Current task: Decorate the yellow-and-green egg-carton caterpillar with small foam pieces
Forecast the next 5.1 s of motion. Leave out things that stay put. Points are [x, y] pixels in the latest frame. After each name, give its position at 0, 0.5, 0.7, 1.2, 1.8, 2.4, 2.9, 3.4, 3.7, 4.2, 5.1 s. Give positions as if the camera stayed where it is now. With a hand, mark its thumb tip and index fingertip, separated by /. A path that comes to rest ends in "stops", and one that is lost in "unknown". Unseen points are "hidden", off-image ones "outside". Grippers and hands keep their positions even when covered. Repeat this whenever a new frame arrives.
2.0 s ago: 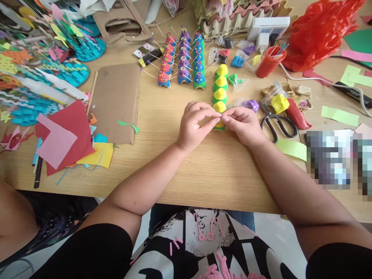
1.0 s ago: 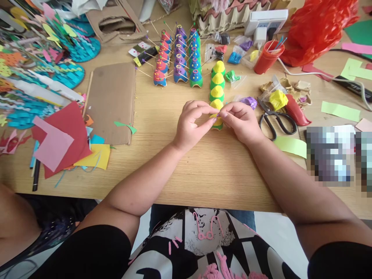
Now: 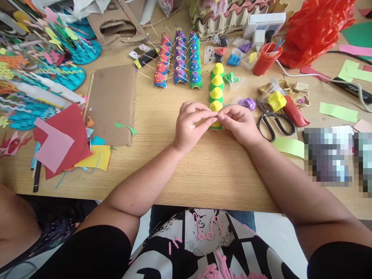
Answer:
right hand: [218, 116]/[218, 120] [218, 116]/[218, 120] [218, 115]/[219, 119] [224, 110]/[222, 121] stops

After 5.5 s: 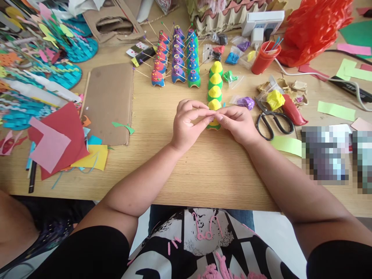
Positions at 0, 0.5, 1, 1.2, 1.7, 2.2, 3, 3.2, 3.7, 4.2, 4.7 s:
right hand: [215, 116]/[211, 121] [213, 119]/[214, 119] [217, 113]/[217, 116] [217, 114]/[217, 117] [221, 109]/[221, 114] [221, 110]/[221, 113] [221, 108]/[222, 112] [221, 108]/[222, 112] [221, 107]/[222, 111] [219, 110]/[220, 113] [217, 112]/[217, 116]

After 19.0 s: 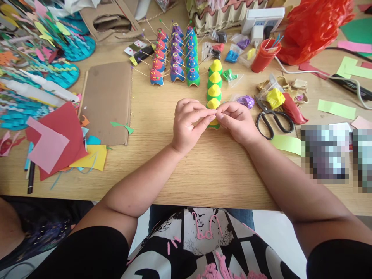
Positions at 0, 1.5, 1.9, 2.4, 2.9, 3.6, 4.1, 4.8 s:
small purple foam clay piece: [216, 114] [215, 113] [215, 113] [222, 106] [222, 104] [219, 108] stops
left hand: [213, 115]/[215, 112] [212, 114]/[213, 112] [213, 115]/[214, 111] [206, 107]/[208, 103] [208, 104]/[210, 101] [213, 103]/[216, 102] [218, 107]/[218, 106] [217, 107]/[219, 106]
right hand: [216, 114]/[216, 116] [214, 117]/[216, 117] [214, 117]/[216, 117] [223, 103]/[224, 109] [223, 102]/[223, 107] [220, 104]/[222, 110] stops

